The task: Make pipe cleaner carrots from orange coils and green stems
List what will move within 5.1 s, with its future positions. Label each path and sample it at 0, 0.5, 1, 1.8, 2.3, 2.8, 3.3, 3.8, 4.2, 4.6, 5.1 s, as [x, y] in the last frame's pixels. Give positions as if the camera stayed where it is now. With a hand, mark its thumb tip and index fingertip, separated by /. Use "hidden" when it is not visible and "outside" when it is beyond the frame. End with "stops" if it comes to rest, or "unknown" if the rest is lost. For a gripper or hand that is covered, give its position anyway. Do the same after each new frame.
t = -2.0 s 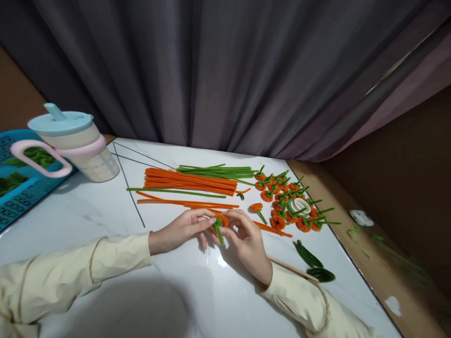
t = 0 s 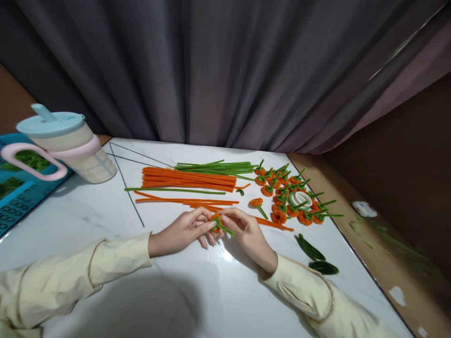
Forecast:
left hand: [217, 223]/[214, 225] [217, 225]/[210, 220] [219, 222]/[227, 224] [217, 224]/[224, 234] [215, 227]/[225, 224] [216, 223]/[224, 219] [216, 227]/[224, 230] [217, 231]/[225, 221] [213, 231]/[226, 216] [212, 233]/[225, 215] [218, 220]/[227, 216]
right hand: [224, 215]/[219, 215] [217, 229]/[221, 223] [221, 230]/[221, 228] [220, 229]/[220, 233] [217, 230]/[224, 231] [218, 230]/[221, 241] [223, 231]/[228, 246] [224, 231]/[228, 243] [219, 228]/[223, 242] [218, 227]/[222, 243] [226, 208]/[227, 238]

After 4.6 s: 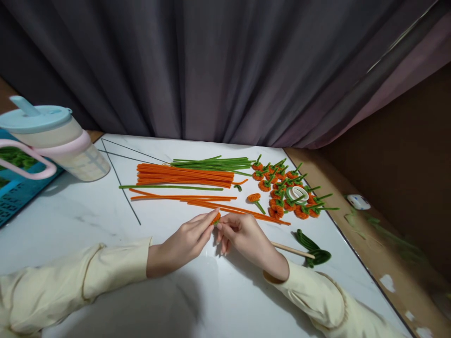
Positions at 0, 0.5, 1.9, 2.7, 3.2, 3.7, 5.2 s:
orange pipe cleaner coil with green stem: [216, 219] [215, 220] [218, 226] [221, 236] stops
left hand: [210, 229]/[223, 211] [216, 216]/[225, 212] [218, 222]/[223, 222] [222, 230]/[224, 231] [223, 231]/[224, 232] [225, 232]/[225, 233] [223, 231]/[225, 235]
right hand: [216, 223]/[220, 238] [223, 204]/[226, 234] [229, 234]/[226, 234] [236, 243]/[224, 242] [229, 238]/[226, 244] [227, 237]/[225, 244] [232, 239]/[227, 245]

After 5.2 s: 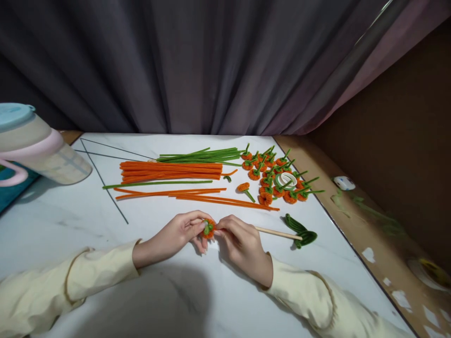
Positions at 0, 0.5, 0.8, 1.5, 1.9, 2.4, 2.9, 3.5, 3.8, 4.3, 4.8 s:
orange pipe cleaner coil with green stem: [209, 229] [208, 227] [207, 233] [210, 241] [212, 244] [213, 244] [209, 251] [208, 251] [205, 254] [196, 288] [191, 298]
left hand: [209, 222]/[213, 226] [210, 220]/[213, 223] [208, 226]/[210, 232] [204, 237]/[204, 239] [206, 244]/[211, 238] [214, 255]/[212, 244] [213, 265]/[213, 254] [213, 265]/[210, 256] [211, 267]/[209, 255] [203, 311]/[204, 276] [193, 285]/[194, 315]
right hand: [219, 229]/[214, 235] [210, 229]/[214, 230] [208, 239]/[213, 236] [212, 244]/[217, 240] [214, 246]/[220, 243] [217, 243]/[218, 242] [211, 254]/[214, 247] [213, 259]/[216, 249] [214, 263]/[212, 251] [218, 305]/[210, 289] [207, 303]/[198, 298]

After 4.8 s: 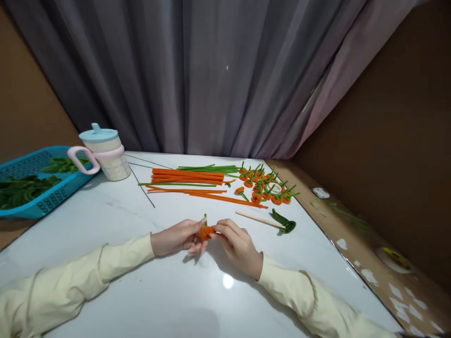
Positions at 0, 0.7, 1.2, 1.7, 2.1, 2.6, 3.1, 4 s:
left hand: [208, 220]/[207, 245] [210, 218]/[208, 249] [211, 227]/[206, 241] [211, 241]/[214, 230] [210, 242]/[212, 229] [211, 246]/[215, 229] [212, 243]/[217, 222] [212, 241]/[215, 226]
right hand: [216, 234]/[210, 232] [221, 235]/[210, 232] [222, 233]/[214, 239] [220, 235]/[214, 240] [219, 236]/[212, 239] [223, 235]/[213, 239] [226, 236]/[216, 240] [220, 235]/[213, 238]

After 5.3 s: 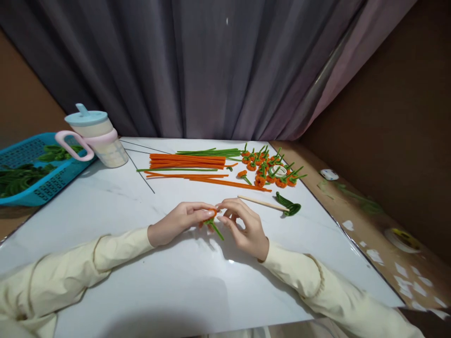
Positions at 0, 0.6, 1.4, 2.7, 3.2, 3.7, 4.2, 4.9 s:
left hand: [214, 212]/[219, 216] [211, 202]/[215, 219] [212, 208]/[212, 219] [211, 210]/[208, 219] [211, 209]/[209, 219] [211, 209]/[209, 219] [209, 208]/[210, 215] [210, 210]/[213, 209]
right hand: [223, 216]/[217, 210] [222, 218]/[212, 211] [220, 211]/[217, 212] [215, 215]/[216, 215] [214, 213]/[217, 214] [219, 212]/[221, 209] stops

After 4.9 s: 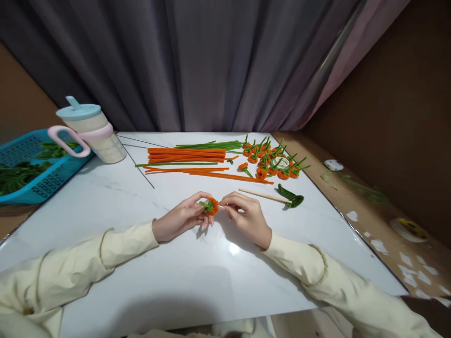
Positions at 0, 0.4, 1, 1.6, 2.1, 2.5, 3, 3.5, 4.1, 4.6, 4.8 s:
right hand: [221, 204]/[218, 210] [218, 208]/[220, 211] [216, 206]/[219, 204] [215, 208]/[220, 208] [218, 210]/[219, 205] [218, 211]/[219, 205] [217, 208]/[221, 203] [218, 208]/[218, 206] [216, 214]/[217, 218] stops

